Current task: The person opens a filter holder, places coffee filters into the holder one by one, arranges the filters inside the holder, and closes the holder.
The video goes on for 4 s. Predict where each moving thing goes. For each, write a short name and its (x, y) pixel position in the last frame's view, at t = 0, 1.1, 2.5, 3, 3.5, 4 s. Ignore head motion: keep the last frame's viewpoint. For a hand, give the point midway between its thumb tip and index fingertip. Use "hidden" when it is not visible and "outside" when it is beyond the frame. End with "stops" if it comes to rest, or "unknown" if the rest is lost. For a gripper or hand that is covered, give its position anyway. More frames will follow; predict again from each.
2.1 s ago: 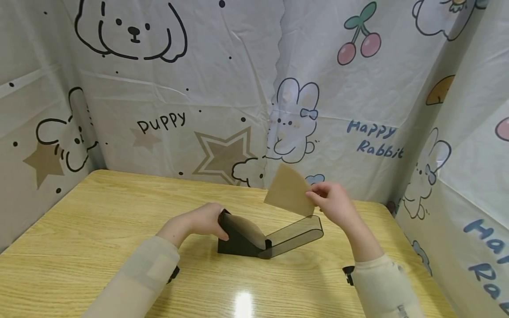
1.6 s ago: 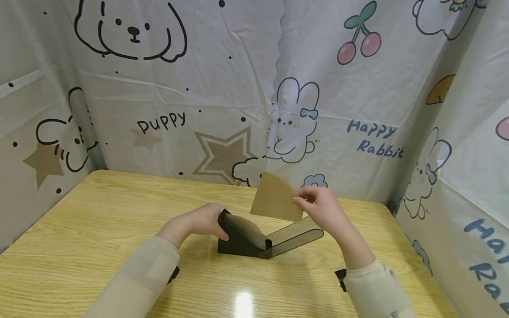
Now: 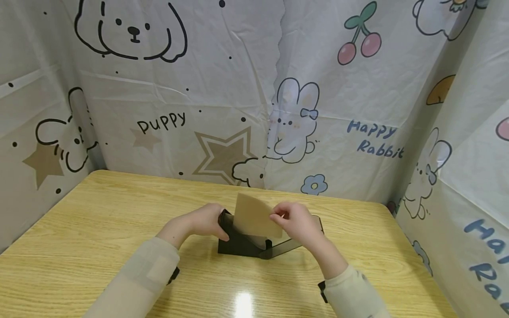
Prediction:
brown paper coffee filter: (255, 216) (248, 226) (242, 230) (242, 231) hidden hidden
right hand: (264, 216) (256, 225) (250, 233) (250, 234) (259, 225) (294, 223)

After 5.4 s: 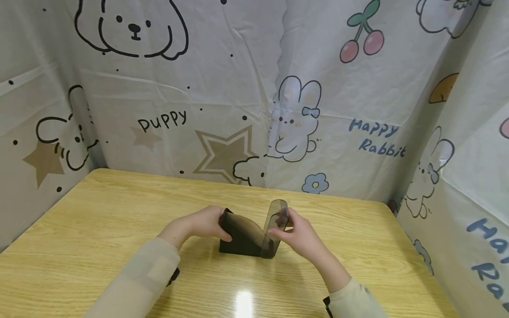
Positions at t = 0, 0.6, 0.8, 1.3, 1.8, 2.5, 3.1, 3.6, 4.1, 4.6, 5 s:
dark translucent filter holder with hinged lid: (245, 237) (255, 235) (255, 235) (258, 232) stops
left hand: (224, 233) (236, 229) (238, 227) (244, 224) stops

